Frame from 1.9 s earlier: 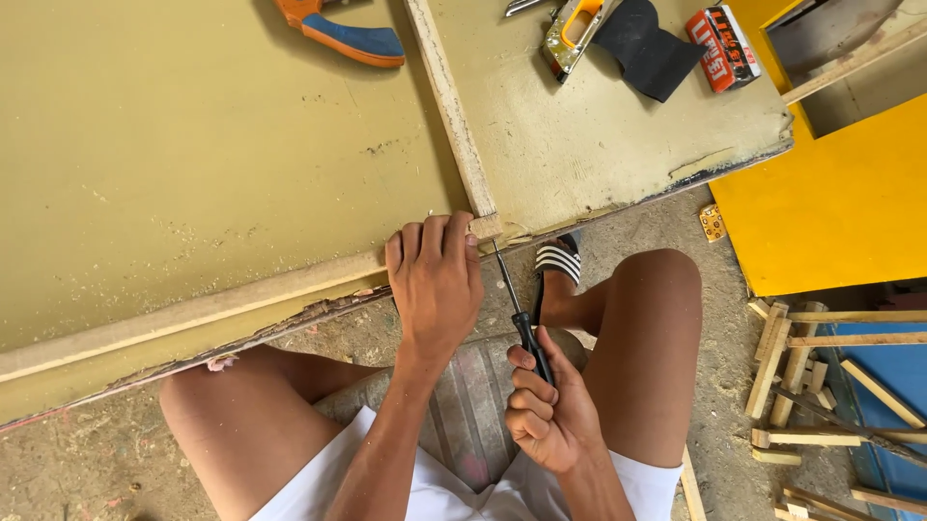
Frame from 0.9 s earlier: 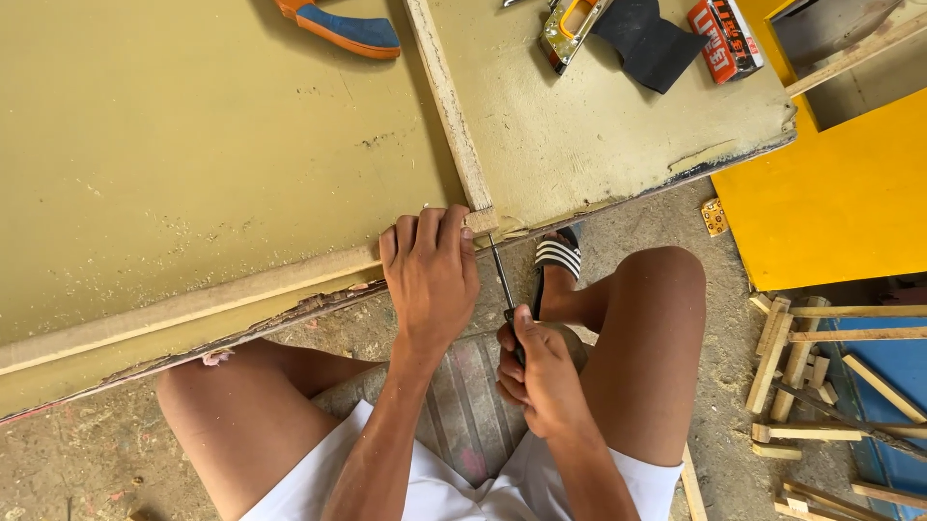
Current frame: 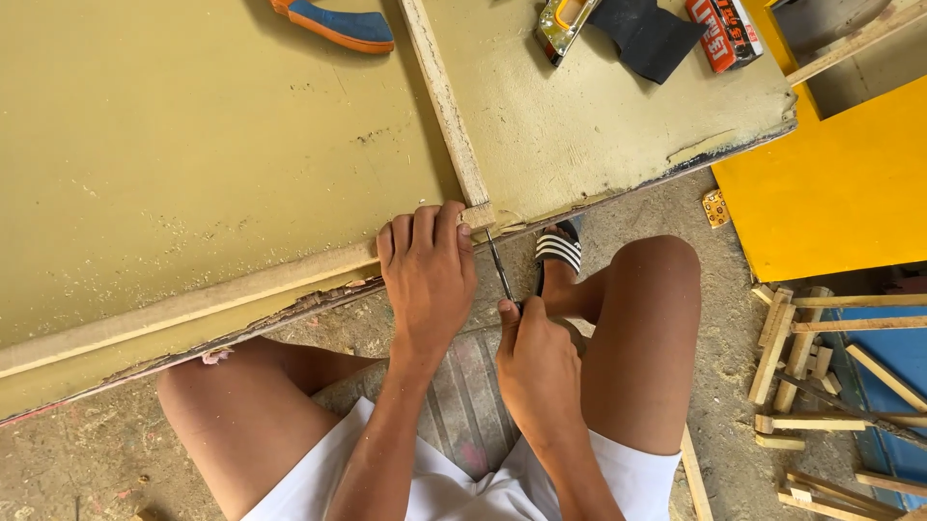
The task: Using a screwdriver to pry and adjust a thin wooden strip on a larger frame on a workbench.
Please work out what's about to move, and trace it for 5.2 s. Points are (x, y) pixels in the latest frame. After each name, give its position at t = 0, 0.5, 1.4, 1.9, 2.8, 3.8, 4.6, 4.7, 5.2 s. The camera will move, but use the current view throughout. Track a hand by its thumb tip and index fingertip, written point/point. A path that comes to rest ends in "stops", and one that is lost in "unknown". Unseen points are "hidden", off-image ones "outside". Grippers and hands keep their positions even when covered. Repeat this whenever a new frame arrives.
black screwdriver handle: (517, 311) (505, 298) (509, 320) (511, 351) (481, 360) (471, 336) (468, 341) stops
metal screwdriver shaft: (500, 269) (492, 260) (493, 270) (494, 282) (473, 301) hidden hidden hidden hidden
frame of thin wooden strips: (256, 285) (250, 283) (259, 279) (248, 298) (249, 296) (246, 333) stops
left hand: (458, 231)/(461, 215) (456, 229)/(460, 216) (455, 228)/(458, 212) (465, 235)/(460, 218) (456, 222)/(460, 223) (479, 306)/(451, 269) stops
right hand: (509, 304)/(520, 337) (506, 291)/(523, 334) (503, 284)/(513, 324) (513, 293)/(484, 323) (463, 320)/(458, 333) (453, 329)/(450, 344) (448, 330)/(447, 345) stops

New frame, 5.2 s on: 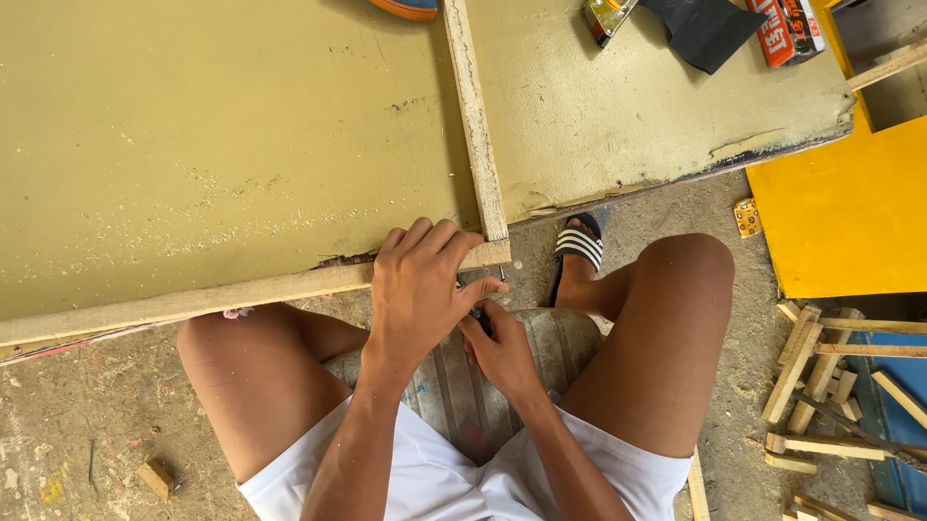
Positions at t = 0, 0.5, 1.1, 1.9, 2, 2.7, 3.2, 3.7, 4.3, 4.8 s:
black screwdriver handle: (484, 324) (510, 332) (532, 361) (505, 396) (510, 398) (511, 397) (516, 393) (513, 382) (503, 385) (502, 388)
left hand: (507, 284)/(478, 246) (503, 284)/(477, 242) (498, 268)/(478, 243) (477, 243)/(474, 252) (476, 244)/(471, 253) (490, 240)/(473, 246) (444, 263)/(445, 252) (505, 372)/(531, 385) (512, 377)/(518, 388) (510, 380)/(517, 390)
right hand: (463, 314)/(460, 326) (492, 316)/(479, 319) (510, 345)/(494, 335) (502, 318)/(496, 349) (501, 318)/(498, 338) (494, 302)/(491, 312) (503, 320)/(497, 314) (517, 307)/(507, 322) (456, 132)/(473, 110) (467, 131)/(468, 91)

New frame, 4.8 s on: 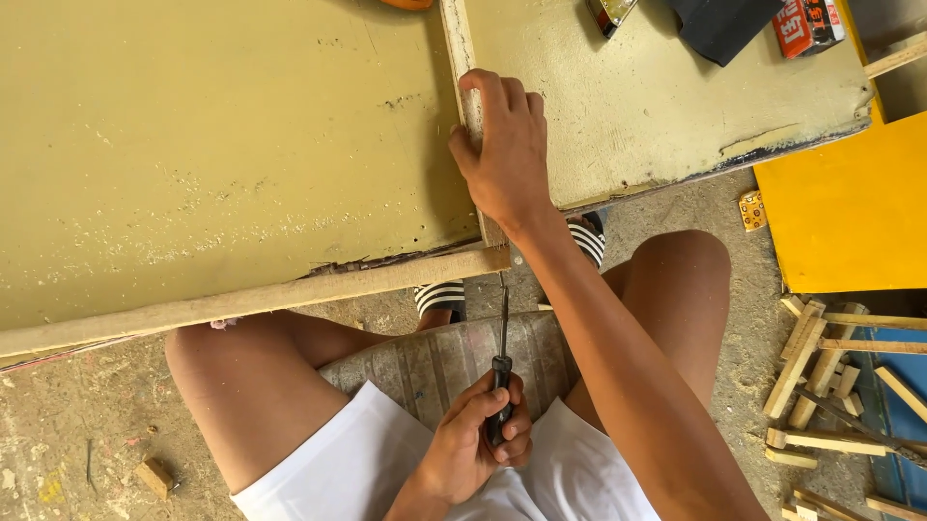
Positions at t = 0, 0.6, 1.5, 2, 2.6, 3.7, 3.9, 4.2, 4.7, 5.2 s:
black screwdriver handle: (498, 401) (502, 403) (522, 392) (509, 380) (527, 409) (506, 382) (495, 379) (509, 403) (511, 393) (511, 390)
left hand: (506, 393)/(514, 403) (507, 394)/(514, 403) (544, 353)/(519, 398) (555, 354)/(505, 393) (532, 363)/(544, 385) (524, 339)/(516, 387) (517, 339)/(507, 381) (508, 355)/(521, 376) (487, 355)/(527, 390) (494, 337)/(516, 385)
right hand: (460, 129)/(461, 88) (459, 128)/(465, 87) (460, 129)/(466, 87) (462, 131)/(467, 89) (467, 132)/(471, 94) (465, 137)/(468, 109) (464, 138)/(471, 108) (462, 135)/(476, 108) (461, 137)/(478, 109) (460, 136)/(469, 108)

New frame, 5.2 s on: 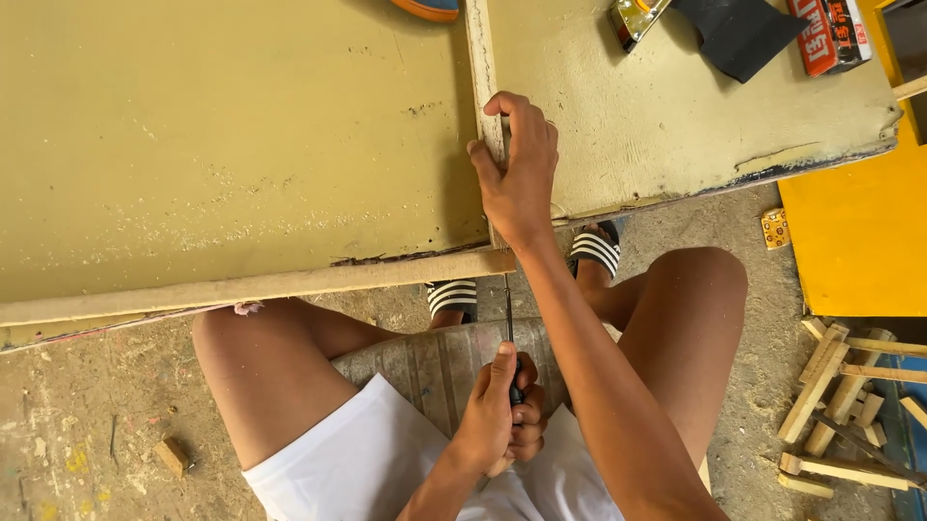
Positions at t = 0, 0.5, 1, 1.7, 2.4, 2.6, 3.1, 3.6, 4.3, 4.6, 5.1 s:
black screwdriver handle: (514, 391) (511, 395) (517, 401) (519, 384) (515, 375) (523, 380) (522, 376) (527, 357) (519, 415) (526, 410) (505, 424)
frame of thin wooden strips: (275, 285) (273, 285) (272, 286) (262, 289) (268, 285) (266, 283) (279, 281) (284, 284) (279, 286) (288, 285) (300, 289)
left hand: (501, 338)/(520, 387) (511, 342)/(509, 386) (506, 365)/(524, 376) (491, 230)/(463, 250) (503, 221)/(486, 247) (502, 220)/(487, 249) (504, 220)/(488, 248) (502, 225)/(485, 248) (499, 226)/(485, 254) (496, 225)/(485, 252) (504, 229)/(489, 256)
right hand: (477, 143)/(487, 117) (478, 144)/(490, 120) (537, 296)/(540, 276) (507, 362)/(504, 400) (518, 333)/(510, 385) (521, 327)/(523, 380) (521, 328)/(529, 384) (518, 330)/(524, 372) (513, 286)/(524, 349) (519, 290)/(526, 350) (514, 299)/(520, 359)

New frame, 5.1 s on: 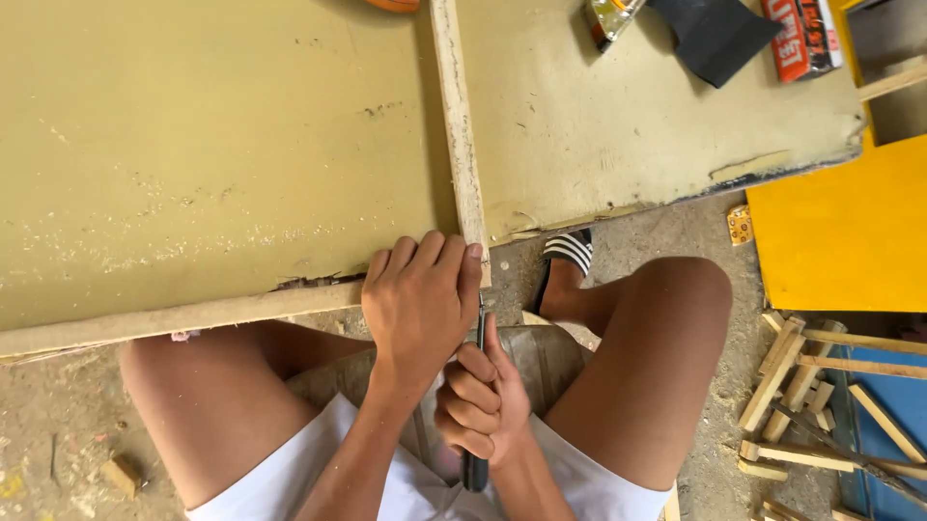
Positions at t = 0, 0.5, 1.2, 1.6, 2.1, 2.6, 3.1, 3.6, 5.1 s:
black screwdriver handle: (475, 454) (496, 441) (447, 432) (457, 438) (459, 437) (421, 441) (429, 438) (431, 434) (422, 413)
metal screwdriver shaft: (481, 330) (509, 361) (527, 403) (542, 405) (523, 395) (587, 375) (551, 382) (551, 383) (548, 395)
left hand: (472, 243)/(456, 272) (492, 435)/(456, 393) (456, 443)/(442, 422) (449, 450)/(455, 424) (438, 427)/(456, 445) (420, 464)/(415, 437) (430, 459)/(424, 428) (423, 450)/(422, 422) (407, 430)/(415, 400)
right hand: (484, 315)/(491, 382) (517, 345)/(503, 383) (531, 389)/(560, 450) (544, 386)/(566, 449) (525, 377)/(556, 428) (639, 344)/(634, 393) (600, 348)/(599, 398) (594, 365)/(591, 397) (597, 370)/(587, 412)

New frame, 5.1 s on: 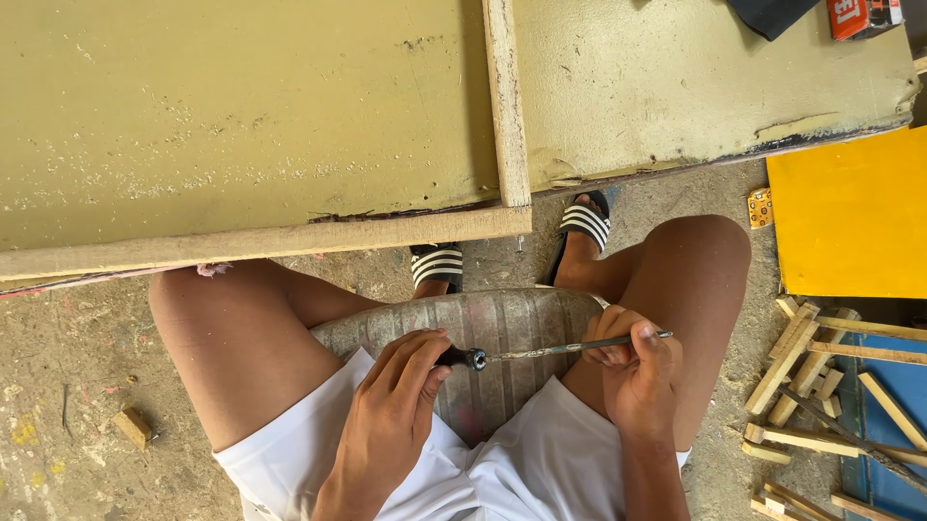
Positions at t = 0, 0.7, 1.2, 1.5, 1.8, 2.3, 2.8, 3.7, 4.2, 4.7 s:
black screwdriver handle: (455, 357) (457, 356) (467, 369) (501, 372) (483, 354) (478, 350) (484, 354) (479, 352) (480, 360) (466, 369)
metal screwdriver shaft: (582, 346) (577, 345) (570, 337) (576, 332) (567, 346) (558, 347) (554, 345) (542, 354) (541, 356) (532, 372)
left hand: (439, 372)/(448, 345) (446, 371)/(445, 345) (460, 383)/(459, 367) (498, 386)/(493, 368) (470, 364)/(474, 350) (457, 354)/(471, 337) (490, 368)/(490, 341) (483, 357)/(488, 342) (481, 359)/(491, 353) (485, 362)/(483, 373)
right hand: (637, 320)/(622, 365) (622, 329)/(610, 369) (599, 313)/(600, 361) (580, 312)/(595, 357) (577, 334)/(573, 376) (563, 335)/(577, 378) (551, 333)/(567, 374) (532, 345)/(546, 384) (533, 346)/(554, 387) (522, 369)/(532, 390)

